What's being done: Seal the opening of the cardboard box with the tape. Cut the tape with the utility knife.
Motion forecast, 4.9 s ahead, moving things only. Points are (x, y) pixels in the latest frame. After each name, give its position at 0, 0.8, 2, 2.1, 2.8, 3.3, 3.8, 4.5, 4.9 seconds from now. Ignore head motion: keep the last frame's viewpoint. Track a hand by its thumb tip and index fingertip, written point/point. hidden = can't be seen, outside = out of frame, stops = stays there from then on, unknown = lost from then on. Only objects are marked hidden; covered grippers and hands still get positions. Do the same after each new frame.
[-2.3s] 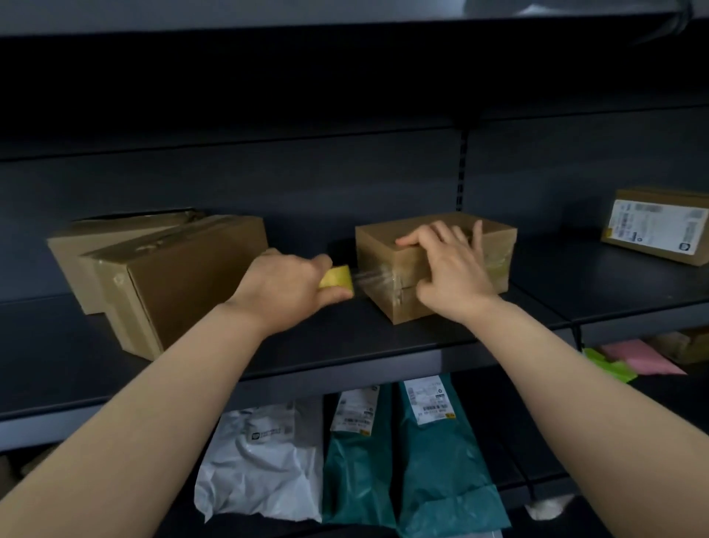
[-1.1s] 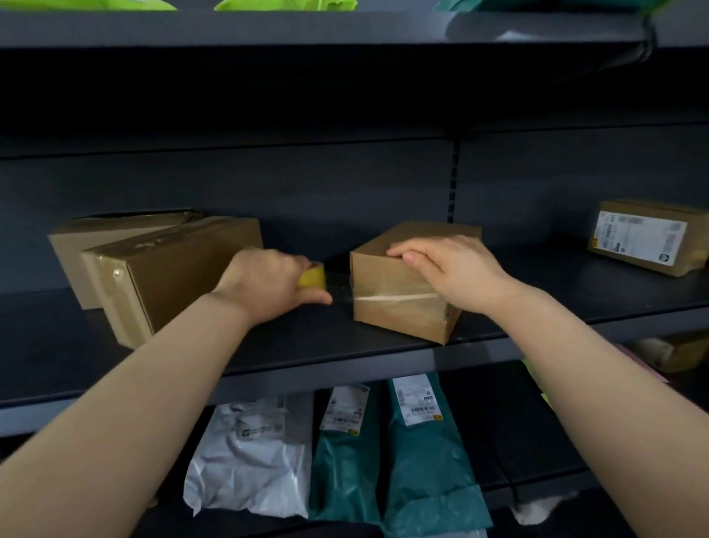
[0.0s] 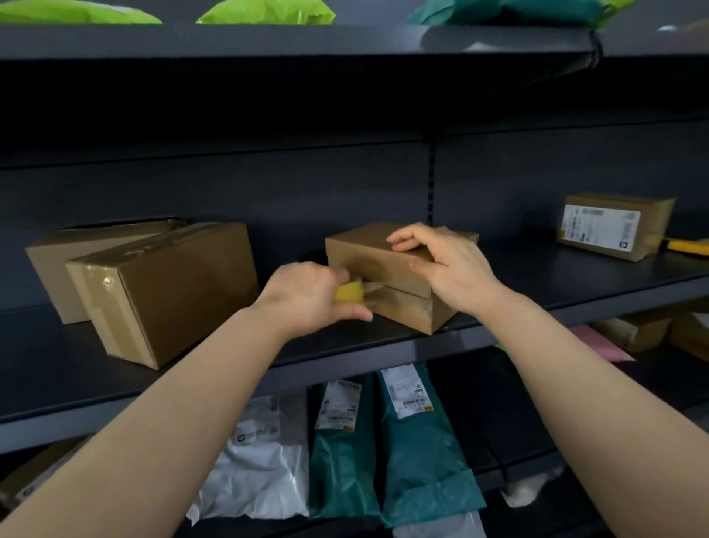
brown cardboard box with shipping label: (399, 273) (410, 263) (437, 276) (438, 276) (435, 270) stops
yellow tape roll: (346, 293) (339, 305) (312, 276) (319, 283) (336, 306) stops
yellow and black utility knife: (689, 247) (689, 247) (689, 247) (689, 247) (689, 247) (689, 247) (680, 248) (705, 292) (549, 342)
left hand: (374, 311)/(351, 277) (359, 319)/(358, 279) (344, 286)/(318, 260) (347, 291)/(323, 263) (401, 265)/(362, 214) (647, 258)/(645, 244) (686, 249)/(679, 248) (668, 271)/(664, 268) (479, 316)/(479, 308)
right hand: (409, 259)/(388, 239) (370, 244)/(374, 233) (426, 259)/(411, 243) (415, 287)/(412, 247) (461, 286)/(475, 217) (644, 269)/(650, 243) outside outside (564, 342)/(579, 345)

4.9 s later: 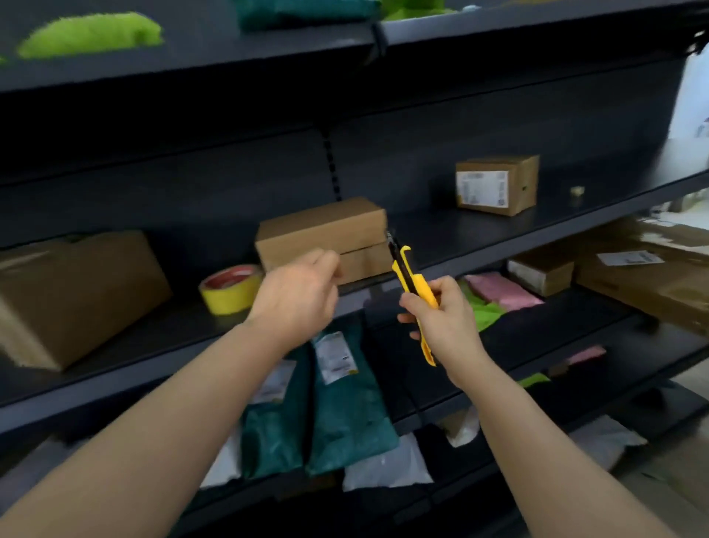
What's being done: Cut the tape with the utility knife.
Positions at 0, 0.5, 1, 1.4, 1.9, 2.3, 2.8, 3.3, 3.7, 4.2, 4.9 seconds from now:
yellow tape roll: (232, 289) (239, 285) (255, 285) (216, 310) (214, 315) (199, 312) (172, 306) (147, 322) (158, 319) (328, 271) (451, 217)
yellow and black utility knife: (414, 295) (308, 335) (290, 301) (276, 321) (250, 296) (245, 302) (222, 307) (173, 319) (178, 311) (353, 255) (475, 227)
left hand: (331, 282)/(334, 274) (232, 296)/(214, 264) (253, 290)/(265, 257) (238, 282)/(233, 291) (227, 286)/(226, 297) (207, 277)/(211, 288) (177, 272)/(173, 284) (149, 292)/(147, 301) (163, 283)/(163, 295) (317, 258)/(312, 206) (453, 217)/(439, 171)
right hand: (403, 293)/(416, 294) (284, 306)/(289, 306) (265, 285)/(273, 288) (247, 298)/(261, 307) (239, 299)/(255, 305) (247, 314)/(256, 314) (202, 270)/(216, 269) (139, 279)/(167, 282) (152, 278)/(170, 280) (330, 208)/(353, 218) (474, 209)/(471, 208)

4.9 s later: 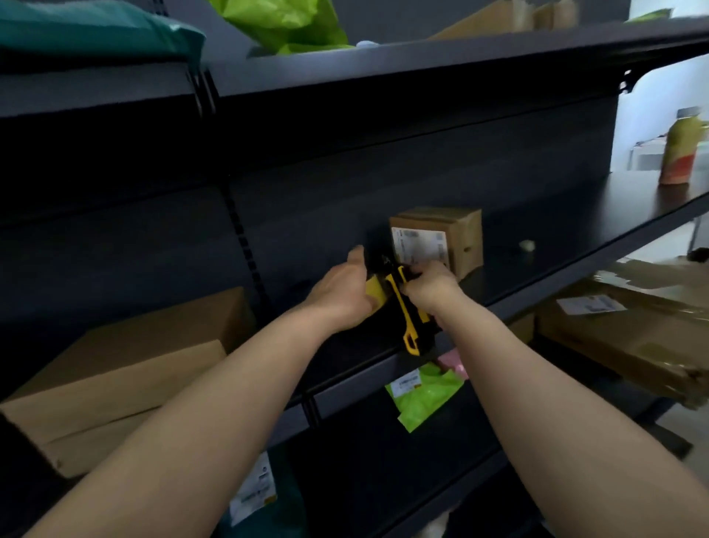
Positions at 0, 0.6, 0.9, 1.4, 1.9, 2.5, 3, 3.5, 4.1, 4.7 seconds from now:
brown cardboard box with shipping label: (133, 372) (133, 372) (133, 372) (112, 395) (137, 380) (138, 365) (107, 383) (68, 329) (103, 337) (89, 353)
yellow tape roll: (379, 292) (343, 308) stops
left hand: (376, 299)/(357, 238) (279, 229)/(295, 210) (47, 319)/(83, 311) (35, 471)/(40, 379) (55, 474)/(48, 381) (65, 395)/(60, 375) outside/(17, 335) outside outside/(12, 353) (20, 346)/(20, 383)
right hand: (404, 284)/(402, 280) (294, 266)/(285, 267) (115, 333)/(114, 329) (98, 349)/(49, 380) (40, 447)/(80, 365) (197, 329)/(226, 320) (168, 322)/(191, 307) (163, 301)/(167, 301) (186, 301)/(182, 294) (126, 306)/(172, 300)

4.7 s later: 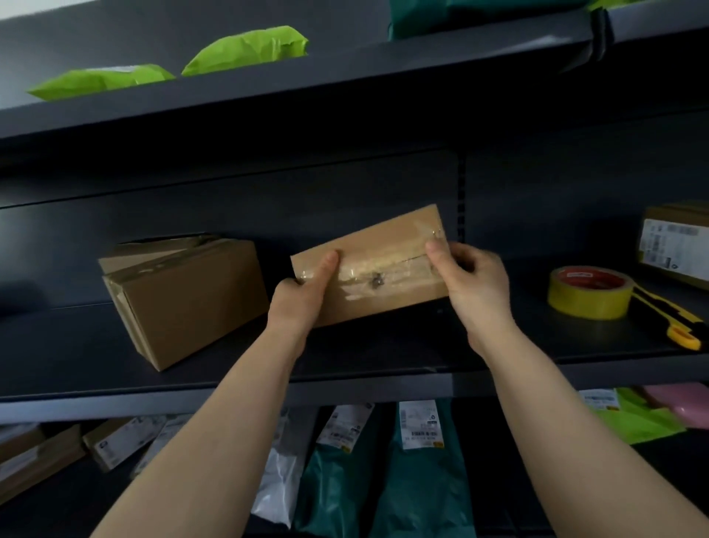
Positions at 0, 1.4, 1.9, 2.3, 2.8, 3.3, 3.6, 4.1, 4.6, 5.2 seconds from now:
brown cardboard box with shipping label: (372, 268) (386, 268) (402, 277) (386, 287) (417, 288) outside outside outside outside outside
small cardboard box with white label: (676, 244) (676, 244) (676, 244) (676, 244) (676, 244) outside outside outside outside outside
left hand: (339, 251)/(319, 278) (319, 271)/(324, 258) (340, 274)/(332, 260) (340, 312)/(335, 287) (372, 287)/(360, 253) outside outside outside outside outside
right hand: (426, 237)/(432, 243) (463, 245)/(463, 237) (466, 266)/(468, 266) (427, 279)/(450, 267) (436, 313)/(516, 261) outside outside outside outside outside

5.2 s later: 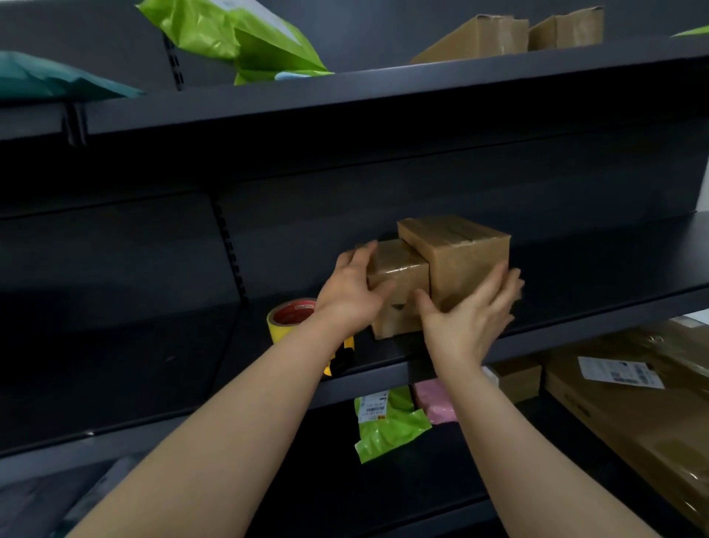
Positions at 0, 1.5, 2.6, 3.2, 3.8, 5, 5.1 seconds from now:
brown cardboard box with shipping label: (456, 264) hidden hidden (448, 229) stops
small cardboard box with white label: (392, 287) hidden (426, 275) stops
left hand: (391, 274)/(374, 236) outside outside outside outside outside outside
right hand: (415, 291)/(503, 262) outside outside outside outside (8, 288)/(17, 302) (2, 295)/(11, 285)

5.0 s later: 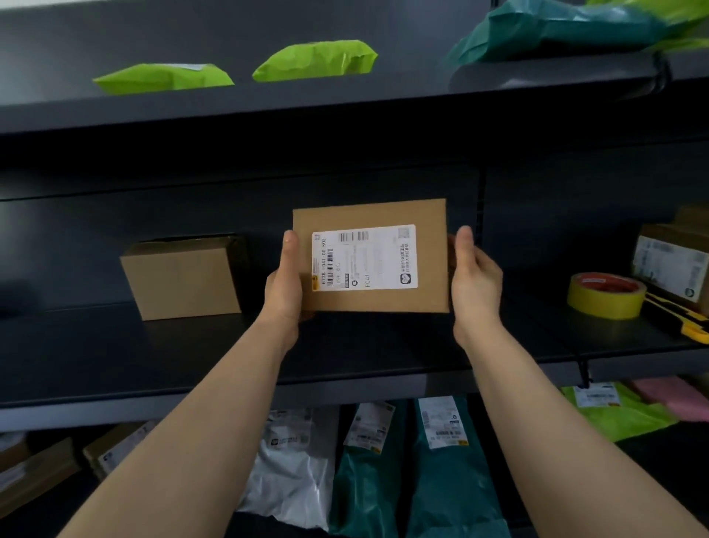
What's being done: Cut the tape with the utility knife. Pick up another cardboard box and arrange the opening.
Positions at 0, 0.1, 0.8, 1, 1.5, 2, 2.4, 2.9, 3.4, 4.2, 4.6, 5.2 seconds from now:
yellow tape roll: (606, 296) (606, 296) (606, 296) (606, 296) (596, 292) (571, 299) (561, 320) (555, 290) (510, 327) (528, 282) (500, 296) (500, 324)
yellow and black utility knife: (680, 318) (680, 318) (680, 318) (680, 318) (680, 318) (680, 318) (592, 308) (616, 286) (669, 286) outside stops
brown cardboard box with a hole: (371, 256) (366, 259) (385, 295) (404, 295) (392, 296) stops
left hand: (293, 230)/(321, 255) (297, 234)/(320, 260) (336, 311)/(305, 291) (372, 293)/(368, 248) (513, 318)/(544, 313) (514, 318)/(527, 311) (589, 296)/(571, 296) (594, 295)/(545, 259) (553, 282)/(552, 284) (581, 292)/(551, 248) (567, 321)/(549, 268) (553, 331)/(509, 276)
right hand: (461, 226)/(439, 241) (447, 232)/(439, 226) (462, 323)/(460, 286) (479, 312)/(474, 281) (589, 315)/(603, 277) (583, 319)/(571, 289) (592, 320)/(627, 279) (600, 310)/(606, 308) (620, 302)/(623, 301) (586, 295)/(570, 278) (564, 305)/(571, 308) (537, 317)/(537, 314)

